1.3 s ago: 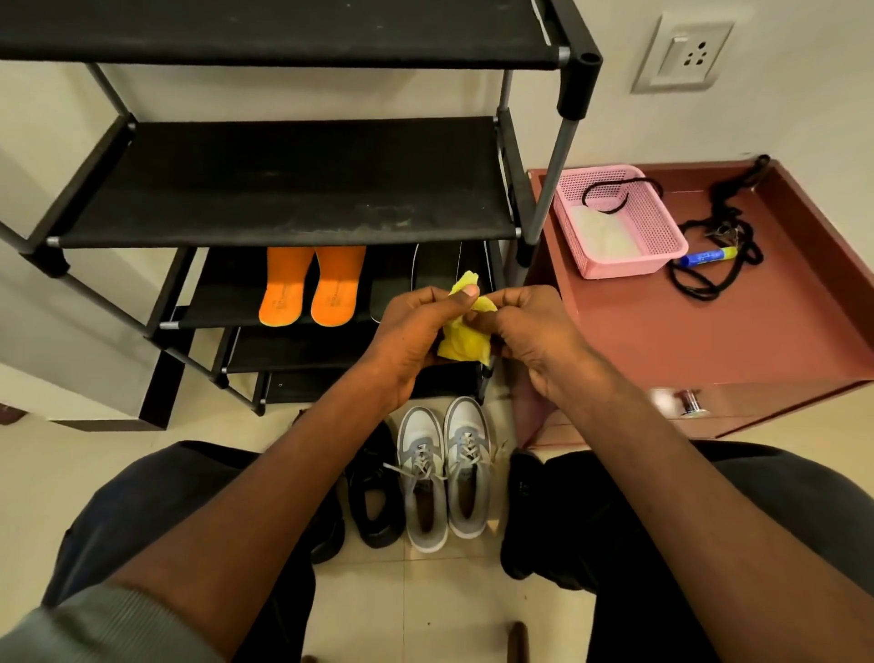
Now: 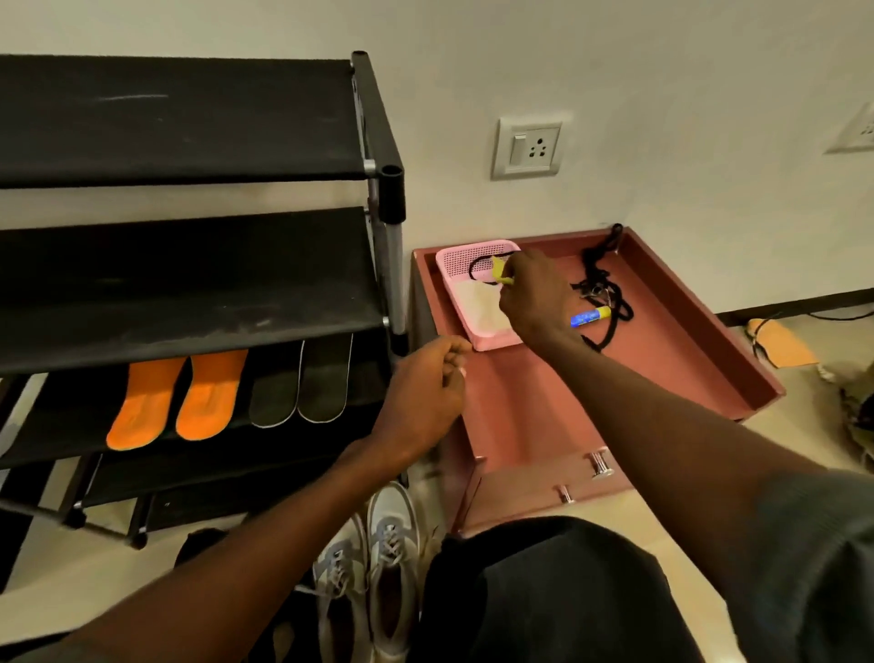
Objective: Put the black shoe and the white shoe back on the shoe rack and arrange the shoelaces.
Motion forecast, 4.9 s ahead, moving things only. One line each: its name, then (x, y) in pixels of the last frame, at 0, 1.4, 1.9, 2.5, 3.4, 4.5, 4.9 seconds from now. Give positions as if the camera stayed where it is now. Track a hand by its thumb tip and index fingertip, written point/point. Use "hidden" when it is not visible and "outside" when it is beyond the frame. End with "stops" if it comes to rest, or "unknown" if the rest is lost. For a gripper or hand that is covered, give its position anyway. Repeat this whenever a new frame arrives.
yellow cloth: (501, 269) (493, 306) stops
black lace-up sneaker: (202, 547) (202, 547) (202, 547) (70, 653) outside (72, 349) (74, 347)
left hand: (459, 365)/(473, 348) (231, 545)/(245, 529) outside outside outside (49, 388)/(57, 394) (113, 405)/(60, 347)
right hand: (520, 289)/(512, 280) (321, 484)/(311, 502) (218, 620)/(205, 628) outside/(198, 600) (87, 655)/(108, 621) (188, 374)/(191, 346) (163, 369)/(169, 347)

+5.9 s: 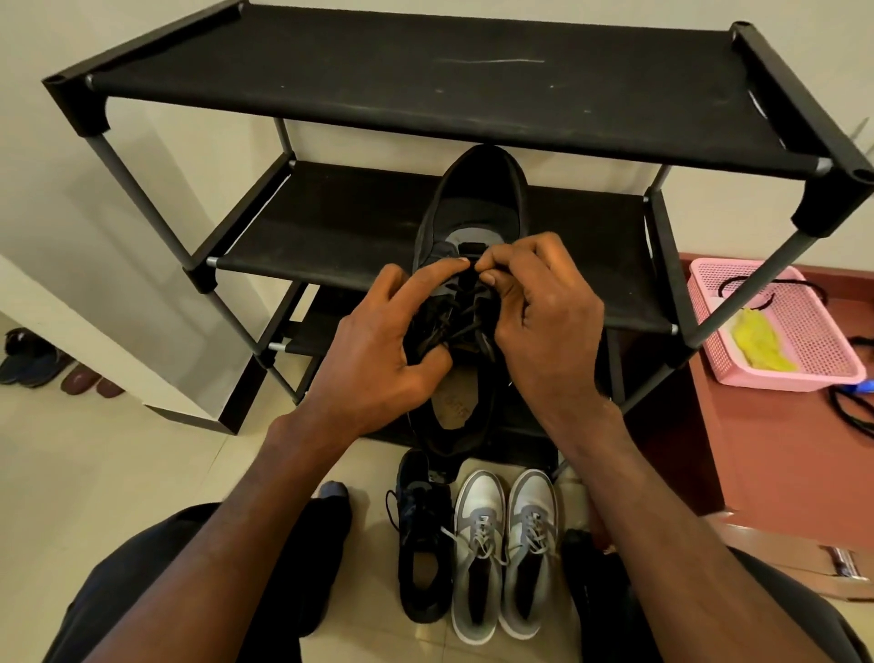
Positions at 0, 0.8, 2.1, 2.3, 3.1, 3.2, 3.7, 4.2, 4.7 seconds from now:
left hand: (451, 346)/(456, 259) (451, 253)/(468, 255) (436, 260)/(453, 260) (445, 268)/(460, 255) (443, 280)/(457, 277) (439, 272)/(456, 271) (435, 261)/(447, 259) (433, 274)/(440, 271) (432, 284)/(437, 269)

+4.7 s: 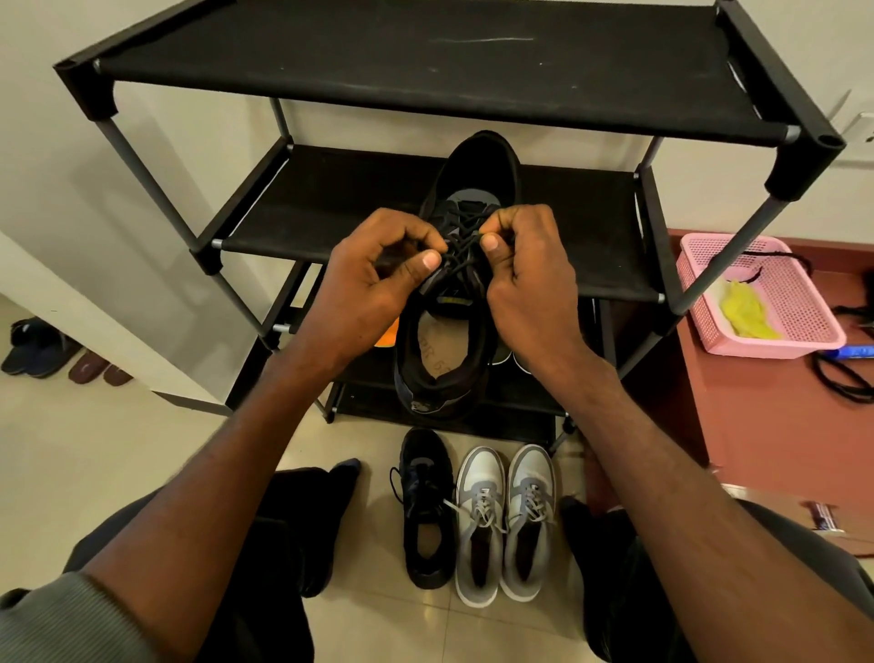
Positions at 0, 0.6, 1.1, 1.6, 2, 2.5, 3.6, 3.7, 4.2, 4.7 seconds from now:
left hand: (430, 257)/(435, 243) (412, 224)/(424, 232) (425, 246)/(435, 229) (423, 238)/(427, 231) (425, 244)/(428, 229) (441, 247)/(429, 227) (360, 219)/(386, 222) (371, 216)/(390, 219) (417, 239)/(423, 232) (418, 230)/(424, 232)
right hand: (491, 236)/(485, 231) (478, 254)/(469, 234) (502, 230)/(492, 229) (488, 239)/(482, 229) (495, 230)/(487, 224) (500, 239)/(494, 236) (486, 243)/(498, 237) (487, 244)/(498, 238) (514, 249)/(505, 237) (528, 239)/(516, 231)

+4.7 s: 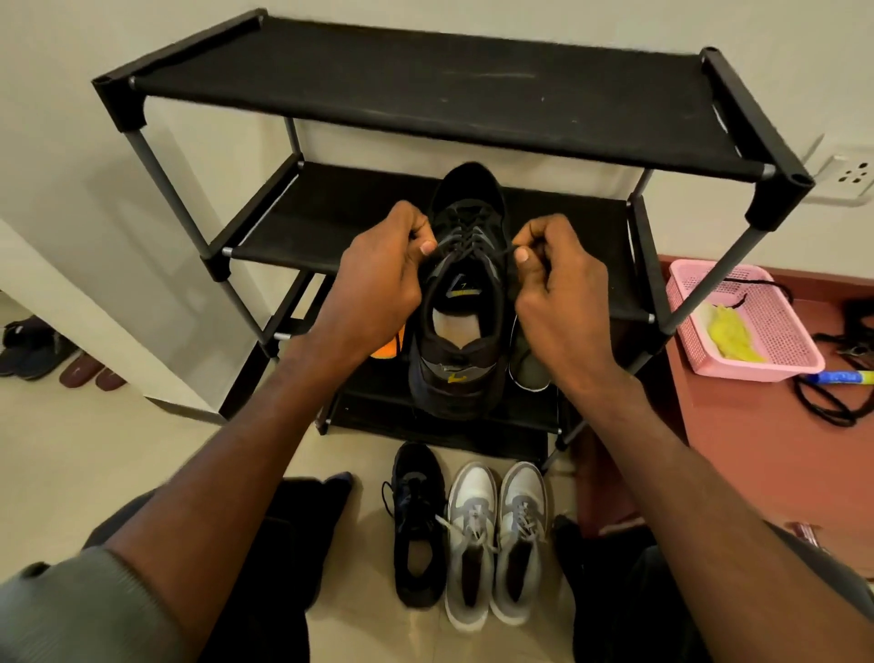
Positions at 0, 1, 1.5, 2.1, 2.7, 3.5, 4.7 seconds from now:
black lace-up sneaker: (462, 290) (466, 294) (459, 299) (463, 305) (488, 312) (475, 297) (478, 320)
left hand: (424, 243)/(430, 245) (352, 232)/(339, 262) (458, 81)/(458, 128) (425, 178)/(459, 180) (491, 195)/(494, 232) (475, 189)/(490, 216) (464, 267)/(489, 266)
right hand: (528, 255)/(517, 248) (634, 263)/(636, 274) (555, 173)/(524, 189) (552, 151)/(547, 135) outside outside (481, 356)/(558, 260)

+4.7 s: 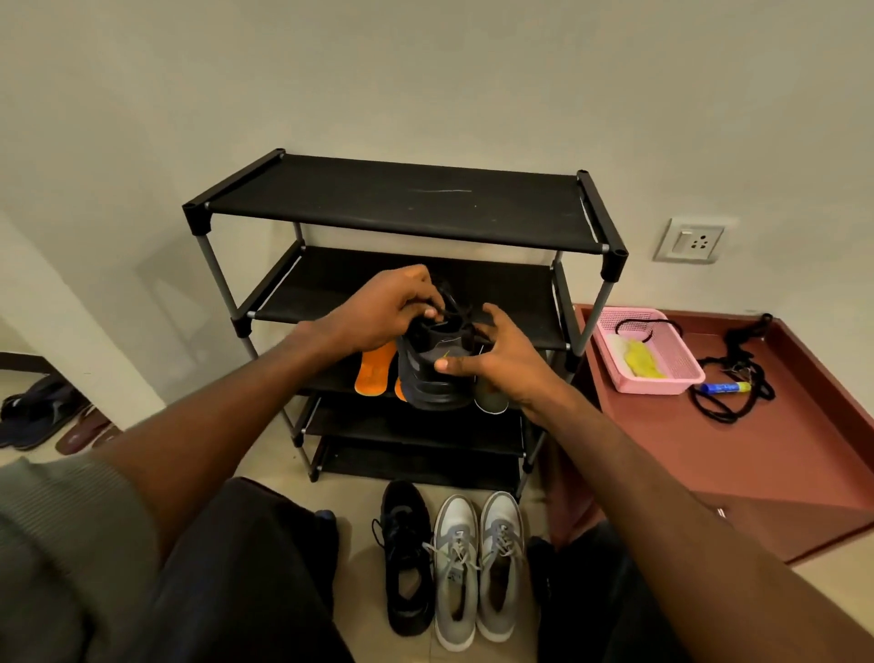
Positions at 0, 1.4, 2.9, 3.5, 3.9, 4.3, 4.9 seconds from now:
black lace-up sneaker: (440, 349) (424, 340) (425, 345) (424, 339) (422, 340) (422, 337) (322, 280)
left hand: (428, 314)/(444, 313) (402, 336)/(408, 324) (405, 340)/(410, 328) (400, 333)/(408, 326) (401, 336)/(408, 324) (398, 331)/(404, 328) (281, 284)/(274, 274)
right hand: (442, 369)/(491, 308) (441, 293)/(429, 296) (435, 297)/(402, 284) (455, 332)/(438, 326) (448, 331)/(416, 330) (425, 368)/(426, 334) (316, 297)/(316, 271)

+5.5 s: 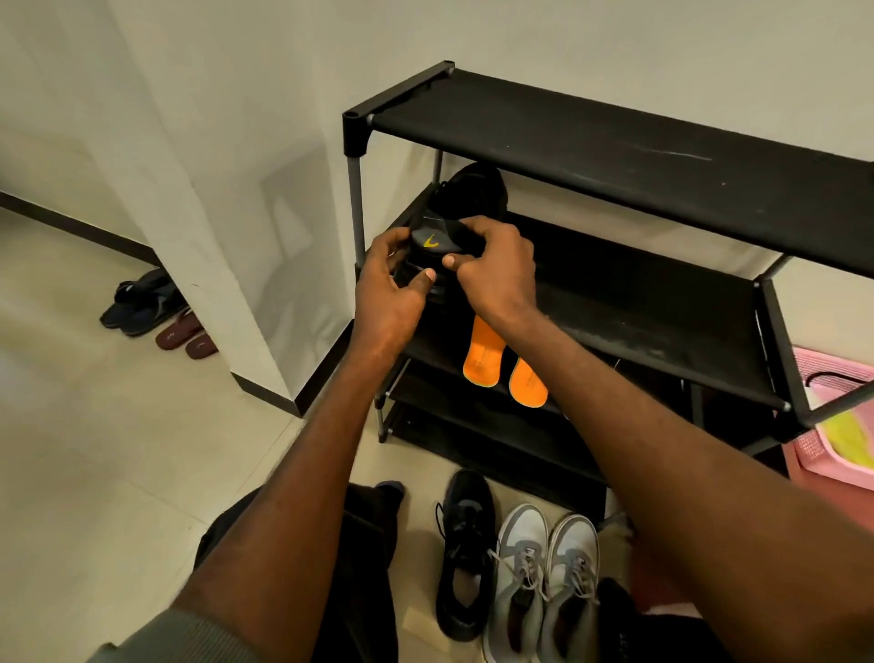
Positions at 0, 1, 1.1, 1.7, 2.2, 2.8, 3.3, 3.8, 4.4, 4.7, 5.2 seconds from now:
black lace-up sneaker: (467, 554) (467, 554) (467, 554) (453, 551) (488, 531) (604, 393) (607, 358) stops
left hand: (429, 275)/(411, 233) (465, 585)/(443, 559) (472, 575)/(442, 543) (454, 547)/(446, 539) (508, 530)/(493, 508) (585, 430)/(583, 421) (603, 384)/(595, 365) (615, 369)/(610, 340) (626, 318)/(641, 308) (623, 307)/(644, 312) (626, 316)/(640, 312)
right hand: (449, 256)/(454, 222) (513, 604)/(501, 575) (502, 600)/(491, 569) (473, 563)/(478, 529) (519, 560)/(533, 550) (638, 454)/(661, 427) (627, 382)/(659, 369) (656, 371)/(676, 363) (658, 369)/(672, 348) (650, 370)/(677, 340) (651, 345)/(673, 303)

